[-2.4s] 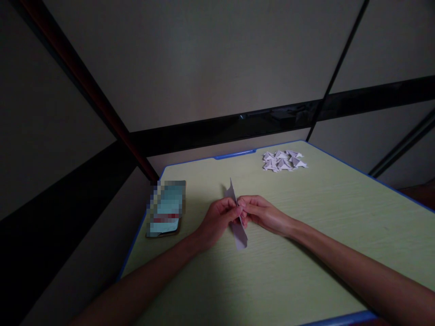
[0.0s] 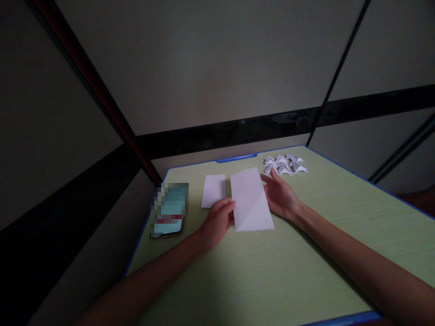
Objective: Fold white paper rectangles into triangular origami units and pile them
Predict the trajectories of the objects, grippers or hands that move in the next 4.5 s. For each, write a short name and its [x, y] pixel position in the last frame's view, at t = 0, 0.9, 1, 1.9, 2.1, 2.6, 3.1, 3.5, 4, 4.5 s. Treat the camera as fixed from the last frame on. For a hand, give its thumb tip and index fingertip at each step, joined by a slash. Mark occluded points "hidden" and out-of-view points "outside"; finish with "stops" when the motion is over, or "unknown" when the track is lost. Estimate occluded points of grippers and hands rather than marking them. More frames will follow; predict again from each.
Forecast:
white paper sheet: [251, 200] [238, 206] [238, 208] [237, 204] [237, 202] [239, 203] [240, 205] stops
left hand: [240, 206]/[237, 210] [232, 200]/[230, 199] [233, 201]/[232, 201] [235, 203]/[234, 204] [241, 208]/[241, 209] [219, 193]/[230, 198] [236, 202]/[238, 207] stops
right hand: [265, 169]/[249, 175] [248, 209]/[245, 204] [248, 211]/[245, 206] [251, 216]/[250, 211] [248, 201]/[253, 205] [246, 196]/[253, 201] stops

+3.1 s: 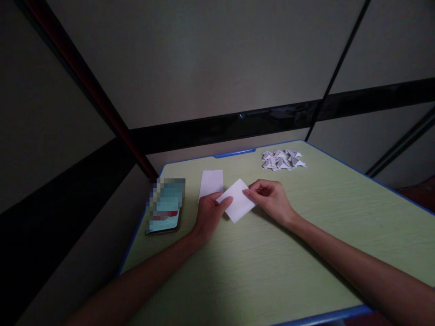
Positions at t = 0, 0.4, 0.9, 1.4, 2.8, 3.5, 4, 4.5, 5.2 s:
left hand: [234, 198]/[235, 202] [234, 199]/[236, 201] [234, 199]/[236, 202] [234, 199]/[235, 202] [236, 201]/[236, 202] [235, 200]/[232, 205] [240, 204]/[240, 212] [237, 201]/[236, 210] [240, 203]/[240, 209]
right hand: [244, 192]/[250, 197] [244, 193]/[250, 198] [243, 192]/[250, 198] [244, 192]/[251, 198] [244, 192]/[251, 198] [239, 199]/[249, 185] [242, 199]/[247, 172] [242, 200]/[247, 194] [246, 187]/[248, 186]

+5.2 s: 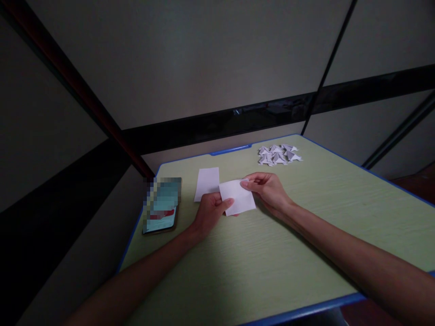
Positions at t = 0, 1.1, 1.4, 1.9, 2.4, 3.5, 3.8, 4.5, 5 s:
white paper sheet: [237, 197] [230, 191] [227, 189] [240, 200] [244, 234] [240, 222] [228, 207] [232, 202] [231, 193]
left hand: [236, 200]/[236, 205] [229, 194]/[228, 202] [225, 191]/[227, 197] [233, 199]/[233, 201] [239, 211]/[231, 221] [232, 199]/[226, 212] [213, 189]/[210, 201] [227, 194]/[224, 201] [223, 190]/[223, 195]
right hand: [241, 184]/[244, 182] [235, 196]/[243, 196] [234, 190]/[242, 197] [245, 182]/[250, 191] [237, 208]/[249, 213] [237, 202]/[244, 209] [247, 193]/[253, 201] [240, 191]/[249, 199] [242, 191]/[252, 197]

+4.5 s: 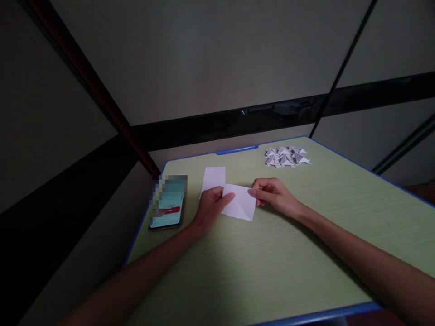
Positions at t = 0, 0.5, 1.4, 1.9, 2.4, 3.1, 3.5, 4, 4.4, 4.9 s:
white paper sheet: [239, 202] [238, 193] [243, 202] [238, 199] [237, 192] [238, 206] [236, 201] [239, 194] stops
left hand: [234, 194]/[230, 201] [229, 189]/[229, 194] [236, 198]/[234, 201] [236, 197]/[233, 199] [237, 196]/[236, 192] [237, 201]/[236, 202] [237, 205]/[238, 205] [231, 190]/[238, 189] [235, 195]/[239, 187] [236, 197]/[240, 188]
right hand: [248, 192]/[256, 200] [250, 191]/[259, 198] [255, 208]/[250, 204] [254, 202]/[250, 200] [243, 195]/[244, 193] [254, 214]/[249, 212] [242, 195]/[246, 198] [244, 188]/[248, 192] stops

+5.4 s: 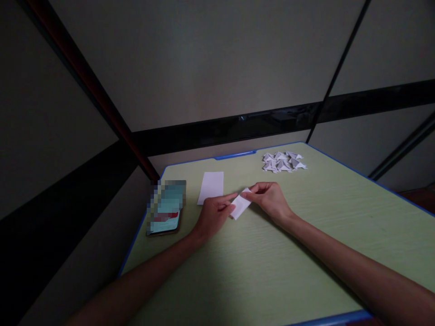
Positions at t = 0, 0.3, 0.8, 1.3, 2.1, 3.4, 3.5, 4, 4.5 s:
white paper sheet: [240, 205] [238, 211] [239, 208] [239, 208] [239, 210] [238, 203] [240, 204] [239, 202] [233, 197]
left hand: [236, 207]/[240, 195] [240, 206]/[241, 215] [239, 207]/[238, 214] [239, 207]/[242, 212] [239, 208]/[236, 217] [237, 203]/[234, 214] [239, 205]/[235, 216] [239, 203]/[234, 214] [233, 198]/[228, 210]
right hand: [241, 195]/[248, 198] [238, 198]/[245, 202] [237, 198]/[242, 196] [241, 190]/[236, 198] [240, 191]/[241, 202] [240, 193]/[242, 198] [240, 193]/[243, 197] [238, 194]/[246, 204] [235, 197]/[242, 209]

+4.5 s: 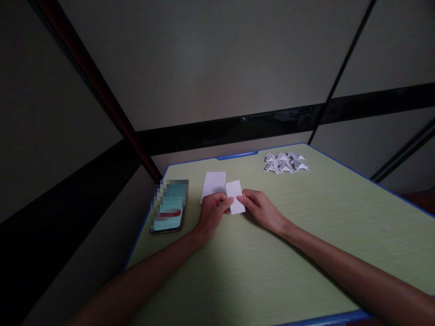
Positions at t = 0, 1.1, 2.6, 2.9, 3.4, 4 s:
white paper sheet: [235, 197] [237, 201] [245, 219] [237, 209] [231, 205] [241, 202]
left hand: [235, 198]/[231, 210] [240, 204]/[241, 207] [239, 202]/[234, 215] [227, 196]/[223, 210] [215, 191]/[213, 206] [234, 199]/[228, 195]
right hand: [237, 197]/[244, 209] [245, 195]/[249, 204] [239, 205]/[243, 217] [243, 204]/[250, 212] [249, 204]/[253, 211] [244, 196]/[249, 203]

